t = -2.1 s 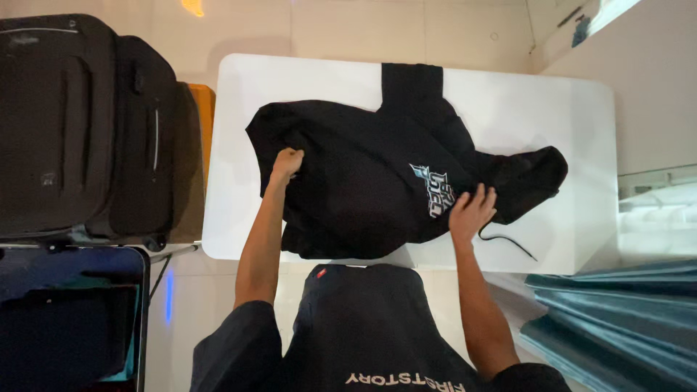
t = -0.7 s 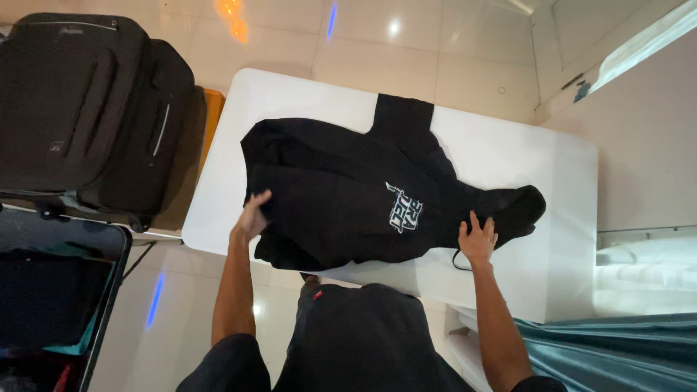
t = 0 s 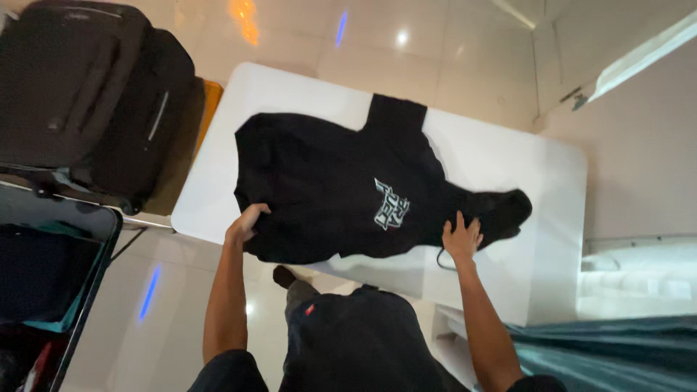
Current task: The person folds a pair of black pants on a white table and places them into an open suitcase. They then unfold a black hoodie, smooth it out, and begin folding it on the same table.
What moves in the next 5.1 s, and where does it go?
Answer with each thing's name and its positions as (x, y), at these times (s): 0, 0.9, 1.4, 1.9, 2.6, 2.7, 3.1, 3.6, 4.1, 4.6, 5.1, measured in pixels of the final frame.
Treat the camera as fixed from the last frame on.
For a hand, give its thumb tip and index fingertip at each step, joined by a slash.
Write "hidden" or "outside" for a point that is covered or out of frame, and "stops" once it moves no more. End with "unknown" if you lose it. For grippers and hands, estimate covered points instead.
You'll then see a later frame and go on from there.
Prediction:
black hoodie with logo: (359, 187) (357, 194) (362, 203) (352, 215) (353, 234) (354, 233) (346, 236) (343, 241) (353, 219) (355, 213) (359, 212)
left hand: (268, 209)/(264, 206) (276, 234)/(259, 205) (277, 273)/(270, 263) (297, 291)/(280, 275) (269, 259)/(261, 255) (256, 258)/(242, 254) (255, 298)/(249, 297) (234, 270)/(211, 263) (225, 254)/(224, 259) (229, 198)/(227, 197) (261, 159)/(249, 157)
right hand: (445, 218)/(461, 205) (330, 257)/(364, 248) (345, 258)/(362, 251) (329, 271)/(336, 277) (373, 371)/(370, 364) (390, 387)/(391, 377) (376, 372)/(395, 362) (393, 302)/(407, 290) (401, 264)/(421, 258) (407, 247)/(425, 250) (415, 224)/(435, 216)

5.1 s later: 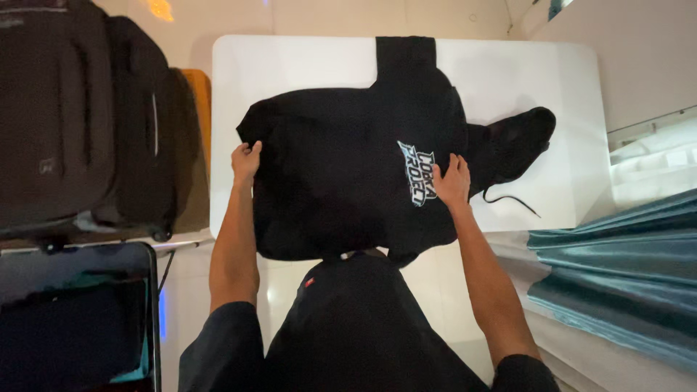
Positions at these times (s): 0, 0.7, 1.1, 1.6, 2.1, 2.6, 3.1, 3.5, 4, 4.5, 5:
black hoodie with logo: (376, 169) (370, 158) (370, 155) (372, 138) (371, 125) (377, 129) (380, 132) (377, 136) (372, 140) stops
left hand: (260, 140)/(246, 142) (231, 88)/(223, 89) (233, 74)/(226, 72) (243, 53)/(229, 46) (305, 87)/(291, 62) (267, 88)/(250, 68) (303, 129)/(293, 106) (302, 131)/(285, 109) (312, 175)/(292, 148) (316, 153)/(295, 143) (298, 162)/(279, 142)
right hand: (435, 165)/(453, 153) (427, 78)/(446, 78) (432, 59)/(442, 57) (442, 34)/(449, 33) (410, 90)/(411, 67) (431, 86)/(442, 64) (408, 130)/(411, 108) (419, 134)/(431, 113) (399, 160)/(409, 140) (364, 159)/(375, 139) (422, 159)/(430, 139)

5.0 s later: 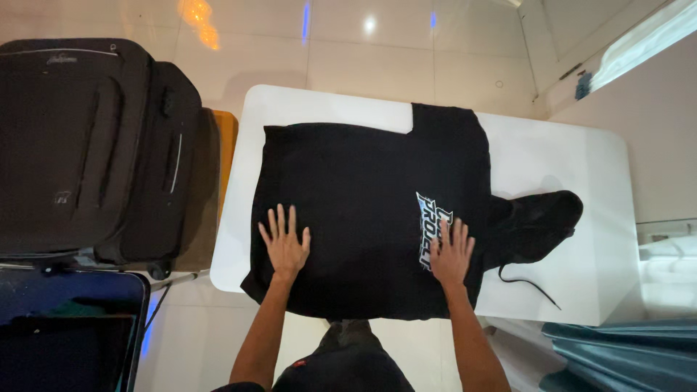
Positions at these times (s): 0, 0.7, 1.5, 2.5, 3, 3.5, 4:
black hoodie with logo: (387, 218) (385, 220) (385, 229) (381, 234) (381, 236) (380, 240) (381, 232)
left hand: (306, 228)/(291, 207) (264, 272)/(237, 271) (259, 299)/(254, 294) (240, 307)/(233, 298) (230, 310)/(234, 305) (229, 311)/(225, 305) (228, 291)/(222, 287)
right hand: (434, 240)/(444, 221) (460, 275)/(487, 275) (464, 290)/(472, 292) (457, 297)/(465, 296) (462, 317)/(461, 316) (450, 324)/(443, 324) (486, 311)/(486, 311)

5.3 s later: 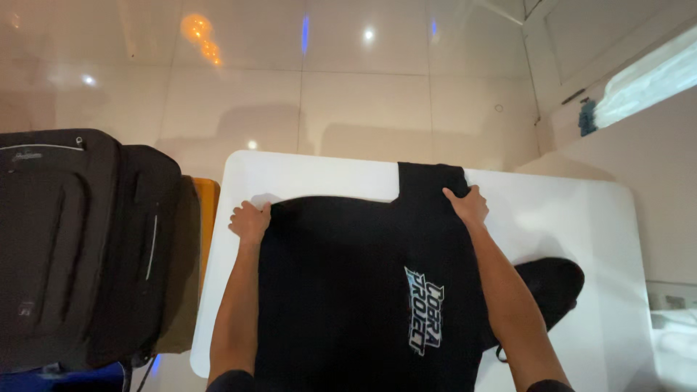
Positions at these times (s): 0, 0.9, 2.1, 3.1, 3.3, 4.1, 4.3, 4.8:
left hand: (270, 205)/(254, 212) (285, 203)/(272, 203) (296, 204)/(284, 192) (346, 213)/(334, 187) (319, 206)/(308, 183) (347, 250)/(338, 224) (322, 233)/(306, 208) (302, 213)/(280, 197)
right hand: (445, 191)/(470, 192) (452, 175)/(478, 173) (458, 164)/(454, 153) (397, 207)/(402, 183) (428, 206)/(435, 183) (400, 251)/(405, 228) (445, 241)/(453, 220) (451, 227)/(470, 208)

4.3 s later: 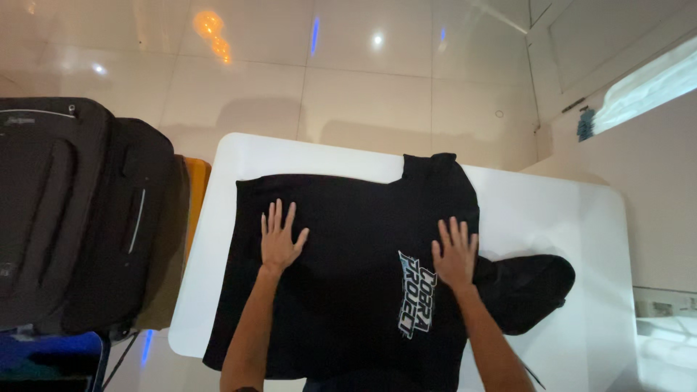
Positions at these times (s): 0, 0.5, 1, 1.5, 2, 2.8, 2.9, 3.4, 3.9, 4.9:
left hand: (307, 229)/(292, 202) (287, 207)/(267, 188) (289, 194)/(267, 173) (353, 246)/(343, 217) (264, 249)/(249, 229) (251, 249)/(248, 253) (249, 250)/(248, 254) (254, 254)/(244, 255) (241, 262)/(230, 252) (234, 269)/(240, 256)
right hand: (434, 243)/(444, 221) (441, 229)/(462, 210) (447, 213)/(468, 193) (371, 235)/(383, 210) (434, 244)/(443, 222) (421, 261)/(437, 245) stops

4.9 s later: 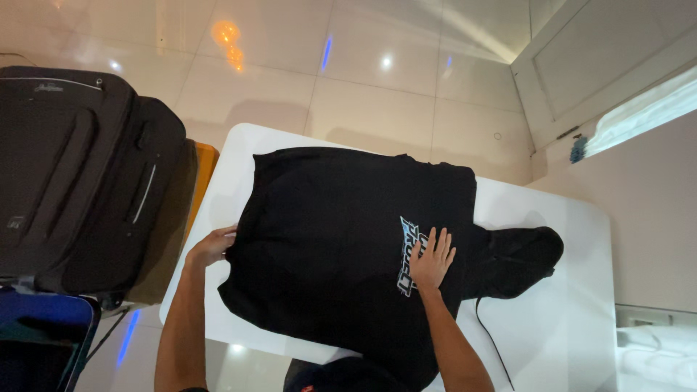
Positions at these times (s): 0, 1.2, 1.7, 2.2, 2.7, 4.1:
left hand: (238, 239)/(245, 228) (249, 231)/(247, 233) (234, 221)/(237, 221) (229, 231)/(240, 224) (239, 253)/(242, 255) (222, 313)/(224, 312)
right hand: (418, 243)/(435, 229) (420, 244)/(437, 230) (420, 244)/(437, 230) (420, 243)/(437, 229) (419, 243)/(436, 228) (403, 305)/(424, 289)

